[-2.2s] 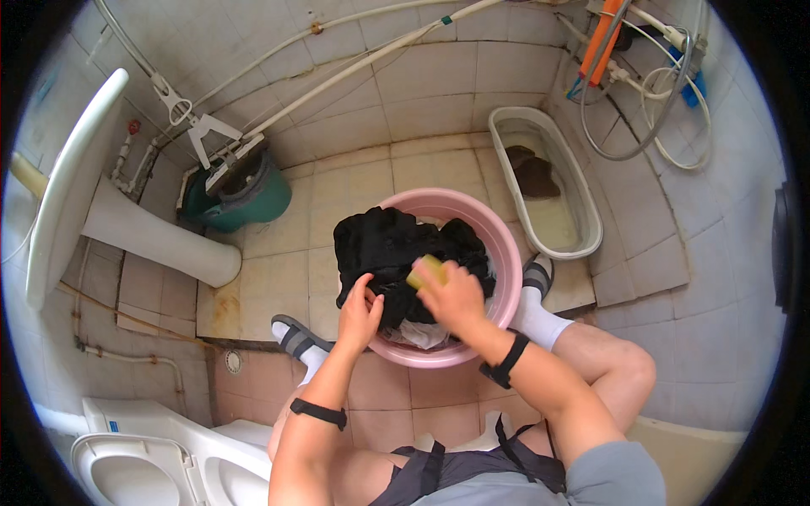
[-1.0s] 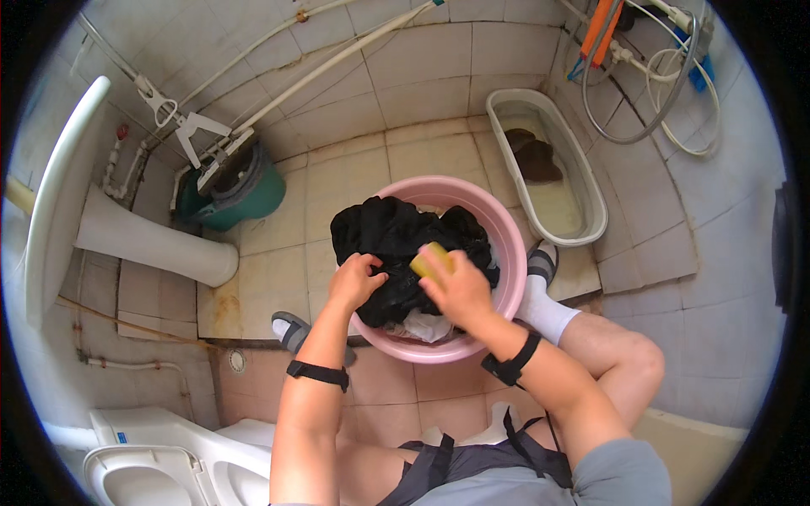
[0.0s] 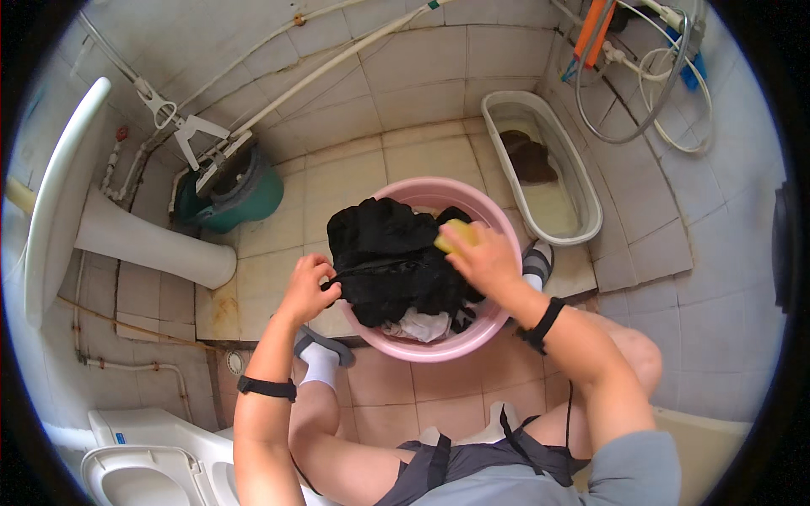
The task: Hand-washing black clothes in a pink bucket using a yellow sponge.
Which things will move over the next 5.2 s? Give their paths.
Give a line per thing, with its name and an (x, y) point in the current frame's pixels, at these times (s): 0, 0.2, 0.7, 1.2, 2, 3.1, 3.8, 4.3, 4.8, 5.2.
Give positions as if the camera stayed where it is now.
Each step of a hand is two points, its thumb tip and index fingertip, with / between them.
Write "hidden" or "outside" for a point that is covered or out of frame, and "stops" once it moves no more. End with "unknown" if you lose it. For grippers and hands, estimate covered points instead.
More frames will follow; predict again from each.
black garment: (390, 259) (395, 247) (399, 245) (398, 262) (406, 261) (378, 254) (411, 236) (411, 261) (394, 267) (400, 259)
yellow soap-like sponge: (454, 235) (388, 296) (380, 289) (510, 218) (567, 262) stops
left hand: (338, 288)/(331, 278) (339, 292)/(333, 284) (350, 290)/(344, 285) (350, 284)/(342, 264) (350, 279)/(338, 274) (316, 220)/(319, 235) (252, 244)/(243, 254) (335, 290)/(321, 274) (342, 287)/(332, 284) (313, 270)/(321, 269)
right hand: (452, 263)/(444, 237) (402, 307)/(383, 290) (390, 307)/(375, 282) (517, 226)/(509, 217) (565, 265)/(565, 266) (397, 285)/(423, 267) (530, 155)/(519, 135) (466, 217)/(464, 196) (447, 262)/(431, 249) (443, 214)/(436, 195)

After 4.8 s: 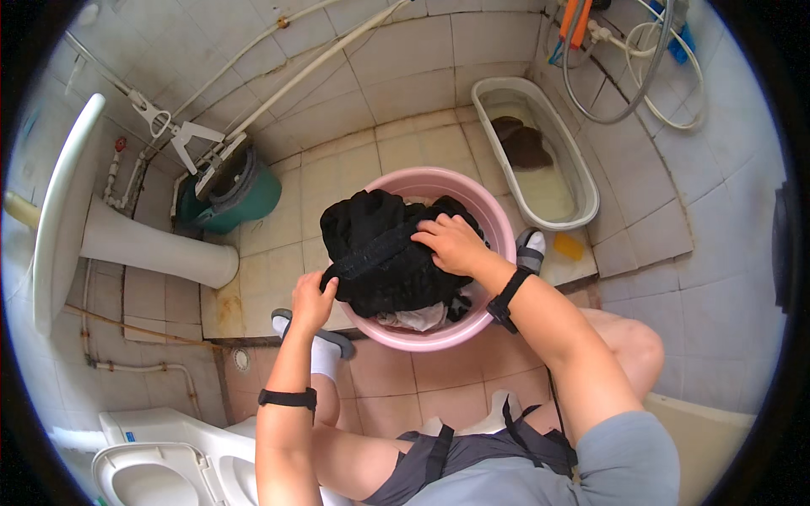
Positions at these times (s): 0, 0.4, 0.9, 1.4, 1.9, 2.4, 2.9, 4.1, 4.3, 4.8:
black garment: (386, 259) (391, 251) (392, 258) (408, 253) (415, 253) (408, 257) (407, 252) (381, 234) (392, 247) (375, 258)
yellow soap-like sponge: (568, 247) (568, 247) (568, 247) (565, 250) (563, 258) (560, 270) (561, 265) (382, 263) (429, 236) (400, 241)
left hand: (336, 281)/(326, 279) (307, 266)/(315, 264) (301, 274)/(302, 274) (372, 250)/(355, 229) (378, 250)/(354, 232) (370, 251)/(349, 231) (368, 254)/(346, 234) (367, 258)/(357, 262) (365, 257)/(356, 260) (348, 263)/(342, 267)
right hand: (439, 252)/(422, 240) (432, 204)/(423, 186) (568, 266)/(572, 254) (560, 261)/(564, 233) (562, 264)/(565, 248) (556, 289)/(569, 264) (554, 284)/(566, 266) (386, 274)/(378, 248) (421, 251)/(420, 228) (407, 256)/(400, 235)

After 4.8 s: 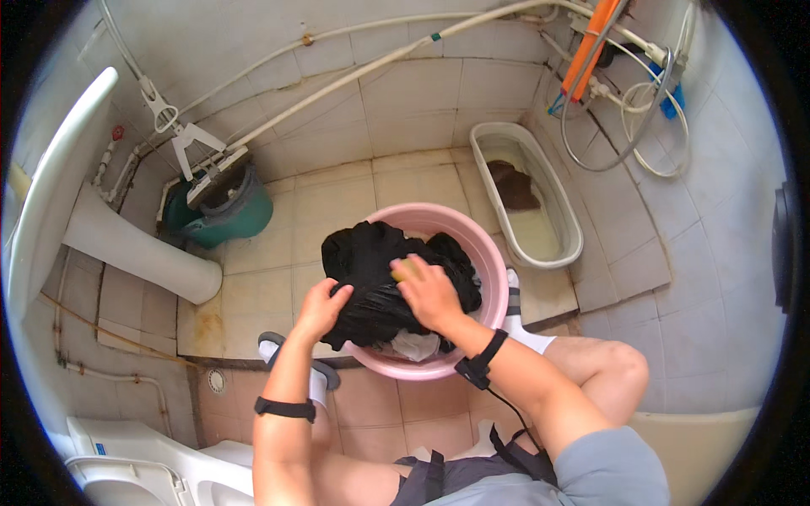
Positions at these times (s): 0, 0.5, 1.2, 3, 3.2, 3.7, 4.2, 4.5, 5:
black garment: (377, 285) (372, 290) (480, 237) (383, 285) (381, 279) (387, 274) (388, 277) (398, 283) (403, 274)
yellow soap-like sponge: (405, 269) (403, 284) (450, 280) (435, 261) (404, 299) (404, 306) (379, 313) (451, 291) (416, 314)
left hand: (350, 288)/(342, 292) (336, 306)/(325, 316) (429, 52)/(421, 87) (342, 294)/(344, 288) (335, 289)/(339, 280) (328, 277)/(325, 264) (334, 302)/(308, 281) (347, 281)/(356, 254) (345, 261)/(337, 258)
right hand: (409, 286)/(403, 264) (406, 301)/(398, 279) (459, 285)/(458, 266) (431, 281)/(421, 262) (419, 313)/(397, 303) (421, 318)/(399, 309) (394, 328)/(374, 317) (451, 305)/(443, 289) (413, 320)/(415, 309)

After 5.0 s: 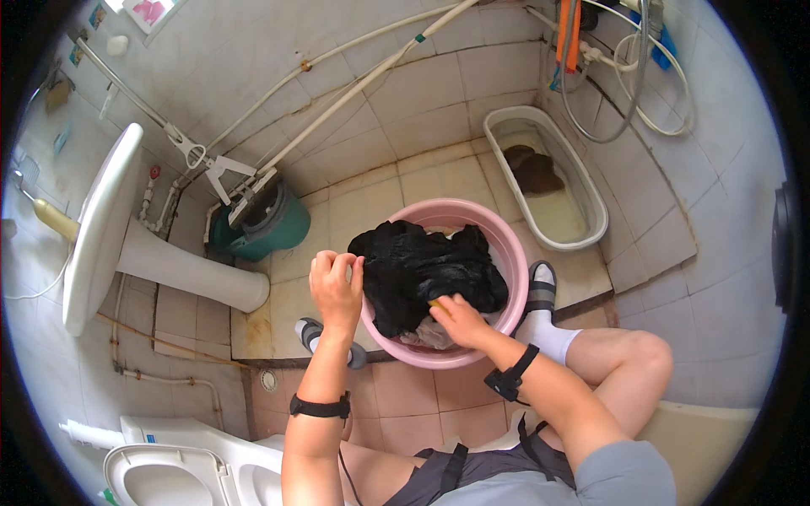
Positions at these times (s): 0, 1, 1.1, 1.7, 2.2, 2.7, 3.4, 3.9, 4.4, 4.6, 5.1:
black garment: (411, 269) (395, 275) (400, 274) (393, 270) (395, 268) (411, 266) (378, 206) (391, 284) (392, 285) (401, 282) (402, 285)
yellow soap-like sponge: (438, 306) (413, 268) (437, 268) (417, 256) (417, 262) (450, 288) (467, 208) (404, 256) (392, 268) (409, 261) (412, 262)
left hand: (357, 262)/(350, 260) (365, 276)/(363, 277) (374, 278)/(368, 278) (386, 280)/(384, 274) (385, 285)/(381, 279) (374, 253)/(369, 246) (262, 167)/(264, 154) (355, 292)/(354, 289) (409, 316)/(392, 305) (414, 321)/(394, 311) (419, 328)/(396, 312)
right hand: (434, 312)/(437, 302) (422, 277)/(413, 259) (450, 268)/(446, 247) (418, 272)/(414, 246) (420, 277)/(415, 254) (450, 303)/(445, 272) (459, 220)/(463, 196) (403, 270)/(404, 244) (403, 284)/(388, 266) (418, 278)/(399, 264) (429, 277)/(408, 268)

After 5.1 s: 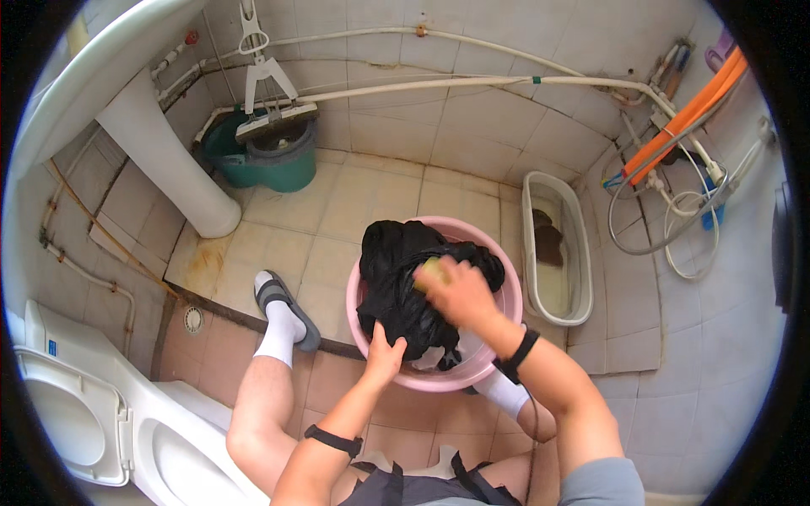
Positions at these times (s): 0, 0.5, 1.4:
black garment: (402, 288) (405, 273) (420, 276)
yellow soap-like sponge: (432, 273) (424, 298) (472, 274)
left hand: (403, 339)/(382, 312) (376, 294)/(362, 271) (425, 336)/(432, 318)
right hand: (440, 296)/(426, 278) (435, 311)/(420, 296) (471, 285)/(483, 268)

